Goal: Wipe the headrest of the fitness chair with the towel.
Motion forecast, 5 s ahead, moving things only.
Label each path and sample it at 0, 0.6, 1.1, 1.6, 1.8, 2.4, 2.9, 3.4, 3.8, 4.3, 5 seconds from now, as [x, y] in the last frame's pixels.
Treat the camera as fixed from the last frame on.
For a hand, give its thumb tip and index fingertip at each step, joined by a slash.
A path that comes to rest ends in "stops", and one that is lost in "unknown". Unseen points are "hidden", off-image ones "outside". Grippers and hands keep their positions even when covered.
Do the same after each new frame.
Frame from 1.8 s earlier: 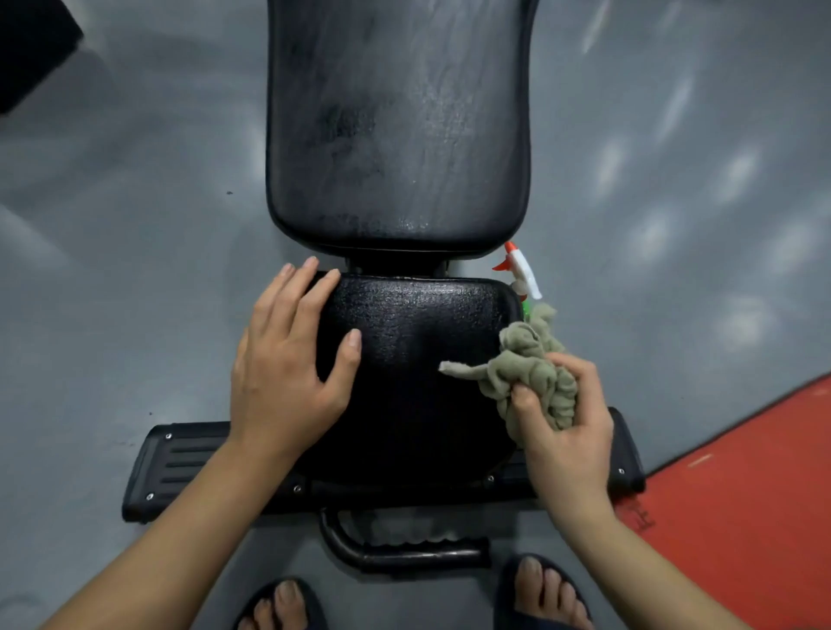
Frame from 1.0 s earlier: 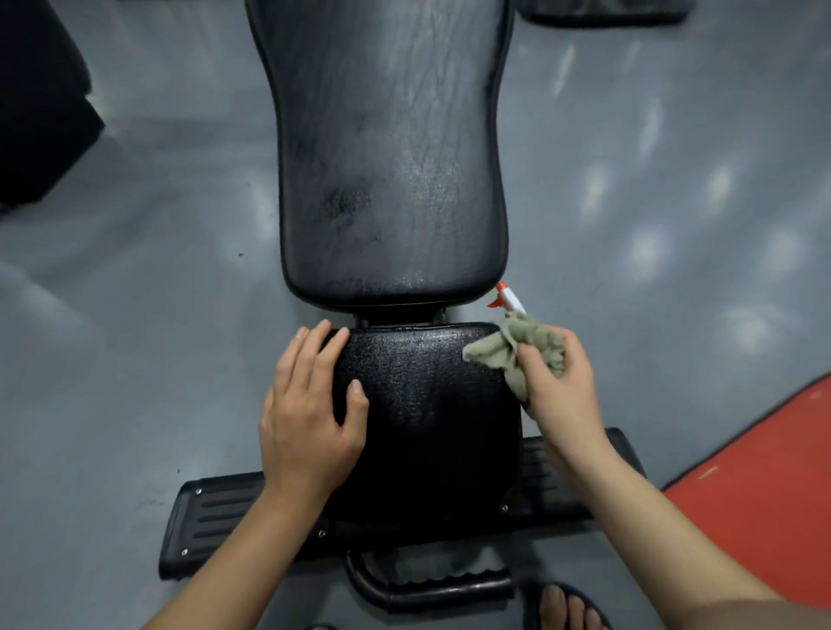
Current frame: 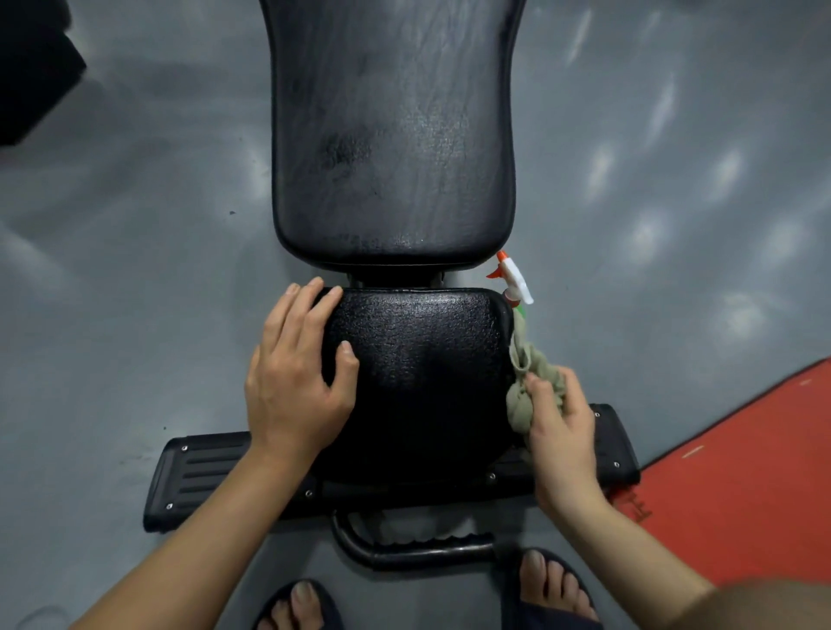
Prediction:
olive green towel: [532, 379] [530, 354] [529, 358] [528, 346] [527, 349] [521, 314] [523, 341] [522, 375] [512, 292] [526, 437] [459, 508]
right hand: [528, 373]/[523, 382] [526, 349]/[522, 353] [531, 351]/[529, 365] [526, 333]/[541, 358] [522, 334]/[531, 358] [524, 304]/[530, 320] [524, 337]/[529, 354] [527, 373]/[522, 374] [520, 297]/[515, 293] [522, 423]/[512, 411] [438, 498]/[426, 507]

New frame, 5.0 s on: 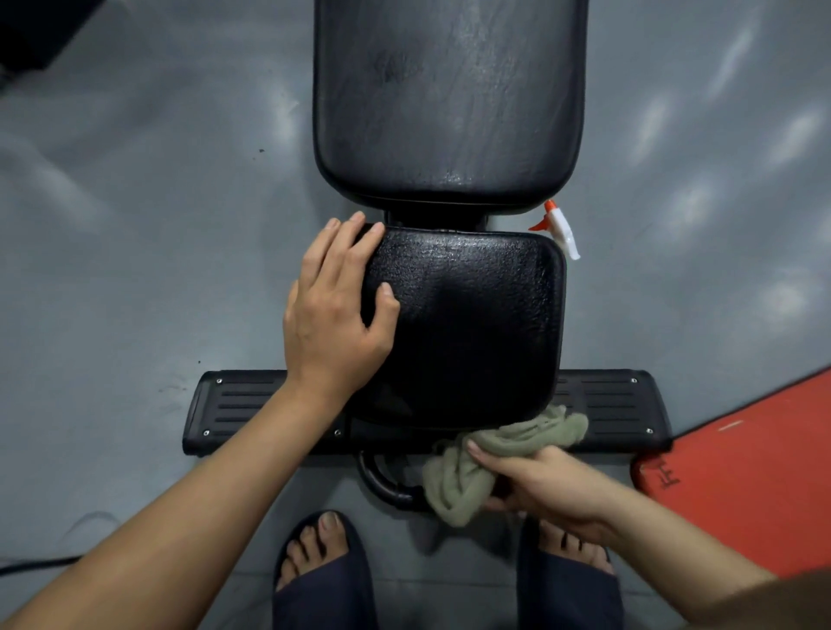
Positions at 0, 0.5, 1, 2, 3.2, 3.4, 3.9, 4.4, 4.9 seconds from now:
olive green towel: [491, 457] [581, 400] [419, 476] [408, 478] [423, 470] [451, 459] [449, 464] [450, 462] [388, 458]
left hand: [379, 282]/[371, 225] [379, 281]/[368, 225] [378, 280]/[369, 224] [377, 280]/[372, 224] [411, 466]/[411, 454] [394, 447]/[402, 452] [408, 440]/[443, 425] [452, 476]/[463, 451] [386, 437]/[412, 441]
right hand: [470, 446]/[456, 454] [548, 420]/[543, 386] [436, 449]/[413, 463] [424, 444]/[403, 444] [439, 456]/[417, 449] [486, 454]/[473, 429] [489, 461]/[466, 466] [468, 463]/[451, 480] [415, 452]/[427, 490]

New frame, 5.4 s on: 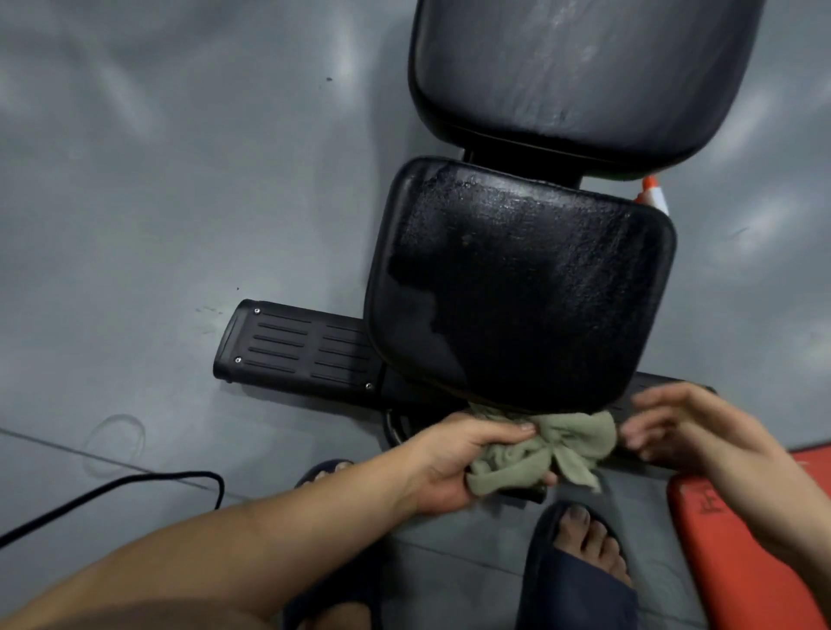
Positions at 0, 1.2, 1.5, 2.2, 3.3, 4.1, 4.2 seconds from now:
olive green towel: [543, 448] [340, 218] [355, 243] [394, 240] [400, 171] [375, 189] [362, 240]
left hand: [533, 440]/[554, 443] [358, 182]/[369, 184] [326, 195]/[384, 193] [417, 262]/[406, 202] [423, 178]/[421, 140] [403, 180]/[406, 174] [384, 230]/[393, 221]
right hand: [666, 430]/[632, 410] [633, 313]/[616, 287] [638, 312]/[621, 294] [637, 317]/[623, 289] [639, 314]/[624, 292] [635, 314]/[621, 296] [634, 317]/[618, 296]

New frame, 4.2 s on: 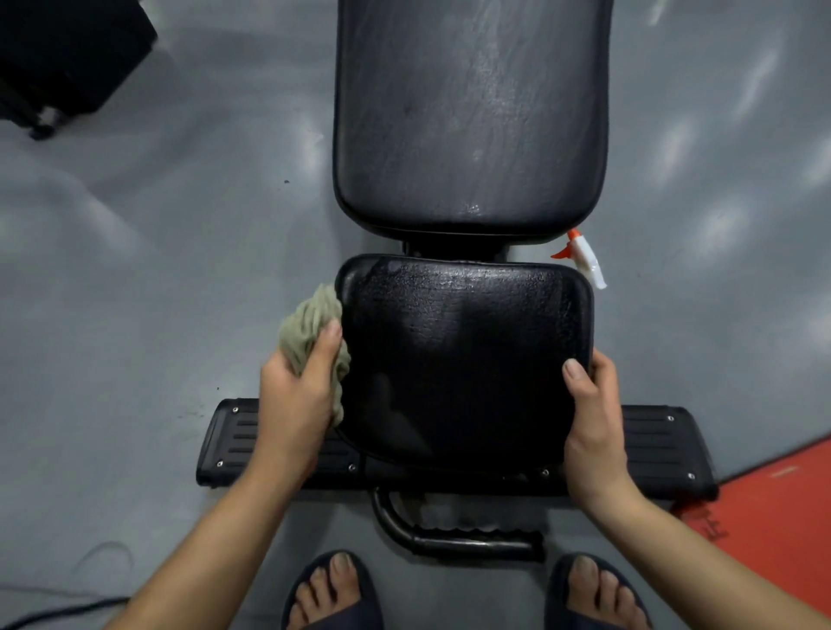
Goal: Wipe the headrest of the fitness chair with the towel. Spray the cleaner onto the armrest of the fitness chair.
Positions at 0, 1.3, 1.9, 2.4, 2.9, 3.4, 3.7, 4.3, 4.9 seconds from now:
olive green towel: [314, 338] [304, 282] [314, 231] hidden hidden hidden hidden hidden outside
green spray bottle: [584, 260] [584, 260] [617, 223] hidden hidden hidden hidden hidden hidden
left hand: [333, 326]/[341, 316] [312, 259]/[329, 274] [321, 214]/[333, 214] unknown
right hand: [569, 367]/[560, 344] [578, 282]/[617, 262] [633, 264]/[638, 267] unknown

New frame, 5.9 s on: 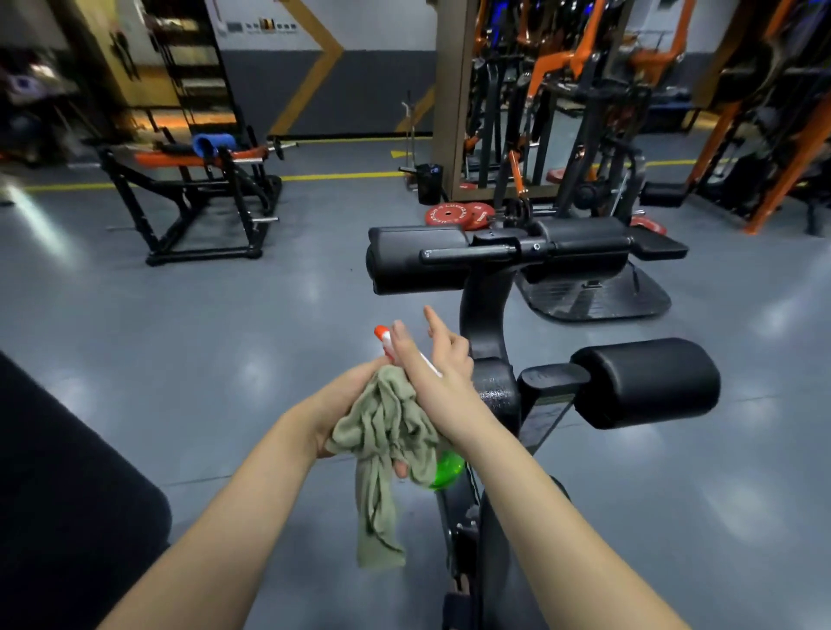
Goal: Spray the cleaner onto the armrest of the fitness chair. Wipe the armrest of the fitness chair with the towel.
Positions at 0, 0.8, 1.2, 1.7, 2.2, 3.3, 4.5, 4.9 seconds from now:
olive green towel: [386, 435] [493, 407] [508, 384] [511, 385] [507, 383] [491, 391] [502, 381] [439, 397]
green spray bottle: [435, 442] [332, 364] [362, 366] [360, 372] [359, 373] [360, 371] [359, 374] [355, 378]
left hand: [412, 351]/[443, 383] [378, 337]/[357, 328] [436, 356]/[402, 343] [427, 362]/[418, 369] [421, 363]/[413, 368] [419, 367]/[412, 369] [394, 369]/[399, 360] [397, 370]/[395, 362]
right hand: [392, 328]/[423, 306] [494, 400]/[504, 381] [504, 390]/[519, 381] [502, 394]/[530, 387] [511, 383]/[525, 382] [505, 390]/[511, 380] [510, 388]/[520, 377] [445, 409]/[447, 386]

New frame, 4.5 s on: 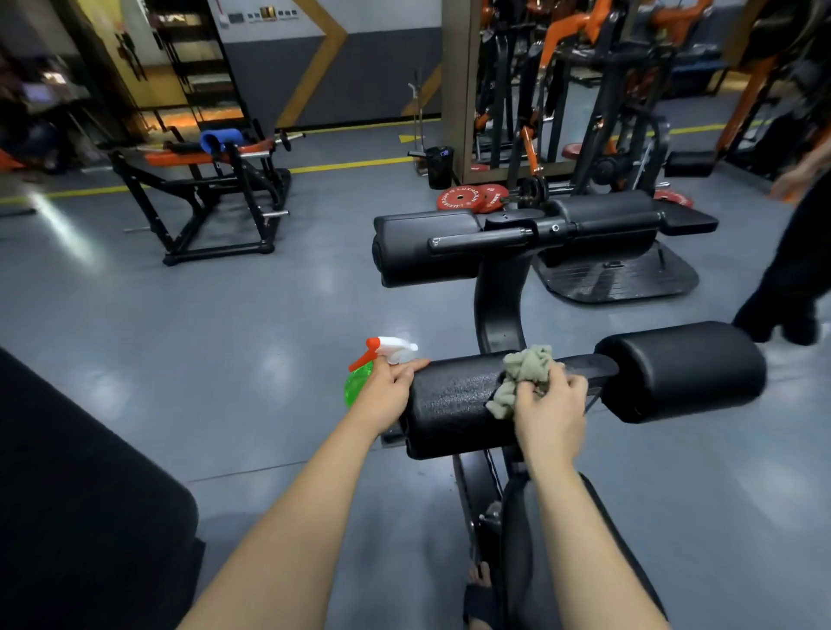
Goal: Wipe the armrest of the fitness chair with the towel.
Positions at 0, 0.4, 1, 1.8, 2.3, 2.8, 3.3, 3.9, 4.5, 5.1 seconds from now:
olive green towel: [522, 377] [454, 397] [500, 408] [492, 365] [519, 359] [533, 385] [498, 392] [520, 388] [546, 384] [518, 386]
green spray bottle: [369, 373] [365, 377] [366, 383] [366, 374] [362, 376] [363, 386] stops
left hand: [405, 367]/[411, 356] [409, 368]/[407, 359] [406, 353]/[398, 352] [423, 363]/[433, 357] [424, 376]/[425, 362] [432, 385]/[436, 361] [439, 388]/[437, 362] [446, 391]/[437, 359] [435, 378]/[427, 357] [433, 367]/[427, 357]
right hand: [532, 384]/[542, 372] [461, 410]/[462, 384] [512, 427]/[502, 396] [492, 379]/[500, 370] [515, 348]/[532, 355] [531, 382]/[551, 381] [486, 401]/[510, 375] [529, 391]/[548, 370] [557, 394]/[580, 356] [527, 396]/[542, 374]

